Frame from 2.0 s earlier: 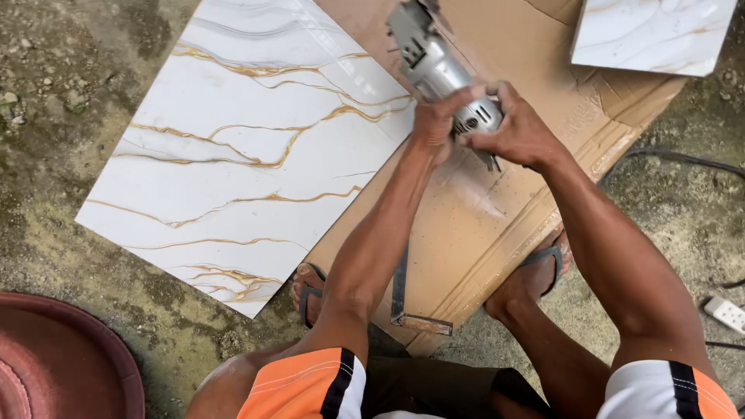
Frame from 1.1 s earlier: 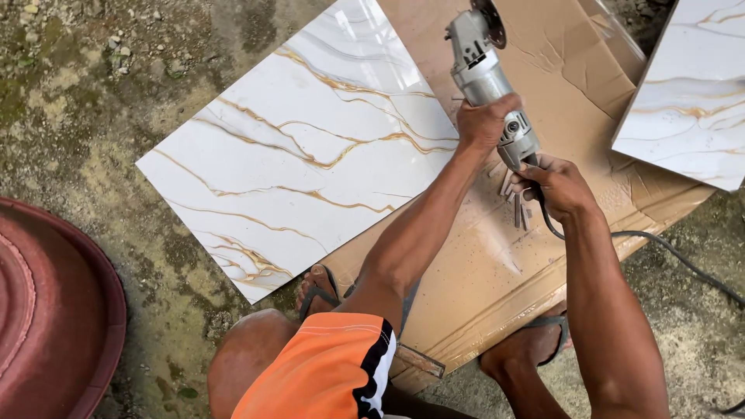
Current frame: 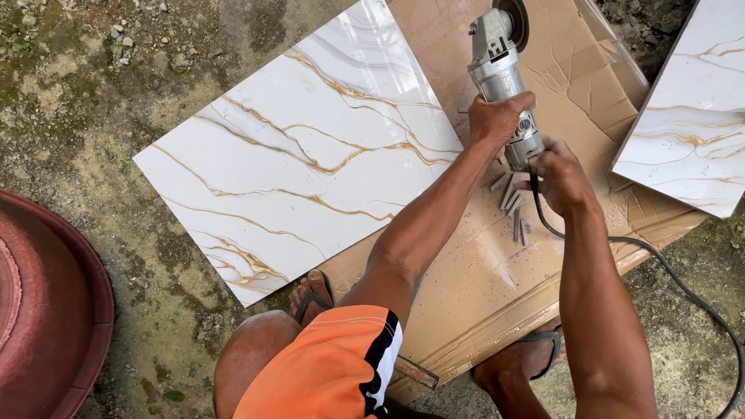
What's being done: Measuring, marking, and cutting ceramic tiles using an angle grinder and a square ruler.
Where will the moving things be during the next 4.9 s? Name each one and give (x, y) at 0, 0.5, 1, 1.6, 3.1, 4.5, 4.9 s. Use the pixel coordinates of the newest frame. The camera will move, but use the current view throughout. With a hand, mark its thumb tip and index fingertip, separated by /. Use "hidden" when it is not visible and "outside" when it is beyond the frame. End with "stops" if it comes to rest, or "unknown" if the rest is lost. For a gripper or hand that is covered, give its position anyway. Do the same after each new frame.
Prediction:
silver angle grinder: (504, 88) (461, 82) (405, 50) (387, 23) (385, 7) stops
left hand: (541, 101)/(510, 102) (494, 101)/(467, 97) (434, 77)/(416, 67) (409, 35)/(396, 35) (403, 26)/(392, 28) stops
right hand: (531, 160)/(532, 141) (457, 157)/(476, 143) (411, 120)/(429, 103) (395, 87)/(409, 68) (391, 78)/(407, 65) stops

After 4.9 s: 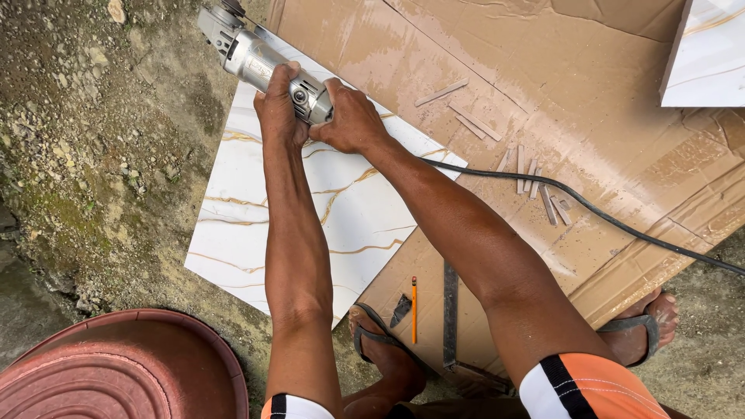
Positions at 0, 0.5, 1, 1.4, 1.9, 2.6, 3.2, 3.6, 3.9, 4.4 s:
silver angle grinder: (263, 65) (265, 67) (269, 71) (269, 71) (274, 72) (278, 76) (283, 78) (286, 79) (289, 80) (294, 83)
left hand: (293, 66)/(285, 75) (294, 67)/(286, 75) (298, 70)/(291, 77) (298, 70)/(291, 79) (304, 71)/(295, 80) (308, 74)/(300, 84) (314, 77)/(304, 85) (316, 78)/(308, 87) (318, 80)/(309, 88) (323, 82)/(313, 89)
right hand: (311, 135)/(326, 100) (312, 135)/(327, 100) (314, 137)/(330, 104) (315, 138)/(332, 104) (322, 139)/(336, 106) (326, 142)/(343, 110) (331, 144)/(346, 112) (333, 146)/(348, 115) (335, 148)/(349, 116) (340, 150)/(354, 120)

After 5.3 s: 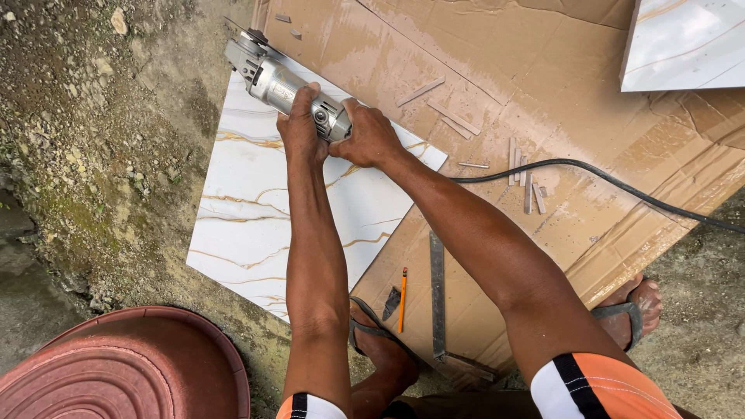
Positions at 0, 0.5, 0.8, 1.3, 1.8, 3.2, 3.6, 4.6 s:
silver angle grinder: (285, 88) (289, 91) (291, 92) (298, 98) (301, 99) (303, 98) (307, 100) (316, 106)
left hand: (317, 86)/(309, 92) (319, 88)/(311, 94) (323, 90)/(312, 96) (327, 95)/(316, 100) (329, 96)/(318, 101) (332, 97)/(319, 101) (336, 99)/(322, 103) (345, 103)/(332, 109)
right hand: (332, 149)/(342, 114) (334, 150)/(344, 115) (336, 152)/(347, 117) (342, 157)/(352, 121) (345, 158)/(354, 123) (345, 158)/(355, 122) (351, 160)/(359, 123) (358, 165)/(368, 131)

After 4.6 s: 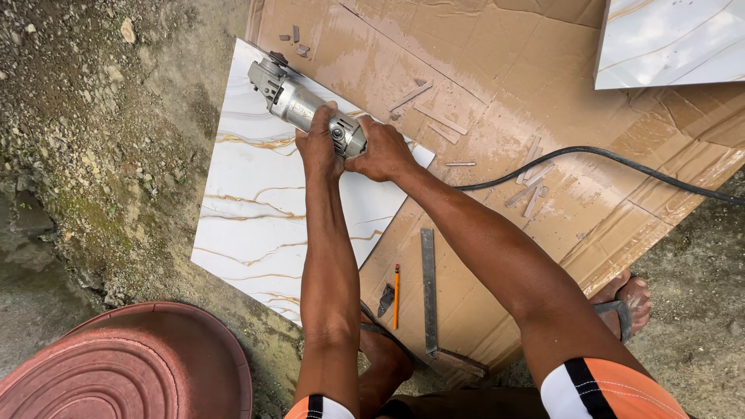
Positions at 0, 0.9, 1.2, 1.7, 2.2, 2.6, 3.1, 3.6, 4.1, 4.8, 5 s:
silver angle grinder: (306, 107) (311, 112) (313, 115) (318, 118) (322, 119) (326, 121) (330, 122) (333, 126) (339, 128) (345, 133) (346, 133)
left hand: (335, 104)/(323, 110) (338, 109)/(327, 114) (341, 111)/(330, 115) (347, 113)/(334, 117) (349, 116)/(335, 120) (352, 119)/(338, 122) (358, 120)/(343, 123) (360, 123)/(345, 126) (364, 127)/(350, 129) (373, 131)/(356, 134) (372, 132)/(356, 135)
right hand: (346, 164)/(356, 131) (350, 168)/(361, 135) (355, 170)/(363, 135) (358, 173)/(367, 137) (362, 175)/(372, 140) (366, 178)/(376, 142) (371, 180)/(380, 142) (371, 181)/(382, 146) (376, 186)/(388, 147) (381, 188)/(393, 150) (381, 189)/(394, 152)

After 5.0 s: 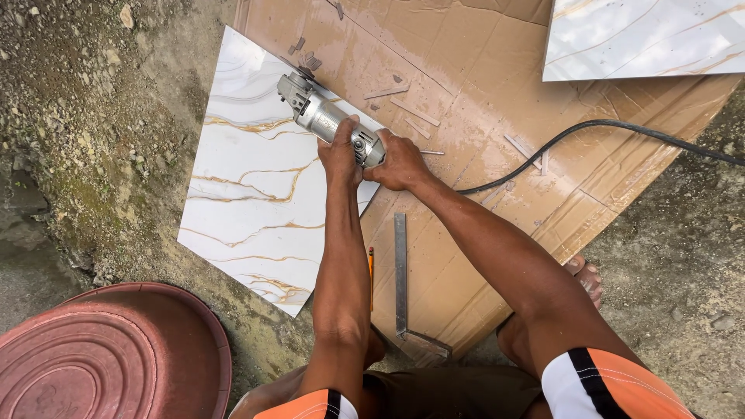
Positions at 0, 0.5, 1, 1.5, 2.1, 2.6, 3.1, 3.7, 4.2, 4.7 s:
silver angle grinder: (329, 119) (335, 122) (336, 123) (339, 126) (342, 127) (345, 129) (348, 133) (352, 135) (355, 137) (357, 140)
left hand: (354, 119)/(340, 122) (358, 123)/(344, 125) (362, 126)/(348, 128) (364, 127)/(350, 129) (368, 128)/(353, 131) (371, 130)/(355, 132) (373, 133)/(358, 135) (376, 136)/(358, 138) (382, 137)/(363, 139) (387, 139)/(367, 141)
right hand: (360, 172)/(375, 139) (363, 176)/(376, 145) (365, 179)/(380, 147) (367, 181)/(382, 150) (370, 183)/(386, 151) (371, 186)/(387, 154) (375, 188)/(389, 155) (379, 189)/(392, 158) (382, 191)/(395, 160) (387, 193)/(399, 164)

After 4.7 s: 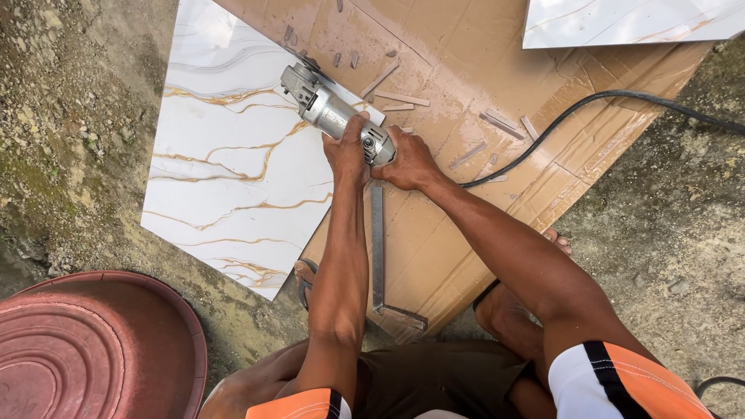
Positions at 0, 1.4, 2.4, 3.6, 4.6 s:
silver angle grinder: (336, 114) (347, 121) (354, 126) (361, 133) (332, 58)
left hand: (368, 114)/(347, 116) (374, 123)/(354, 125) (382, 127)/(361, 128) (388, 135)/(366, 134) (369, 72)/(355, 63)
right hand: (368, 170)/(380, 140) (377, 179)/(391, 149) (380, 183)/(396, 150) (390, 189)/(404, 156) (375, 149)/(388, 93)

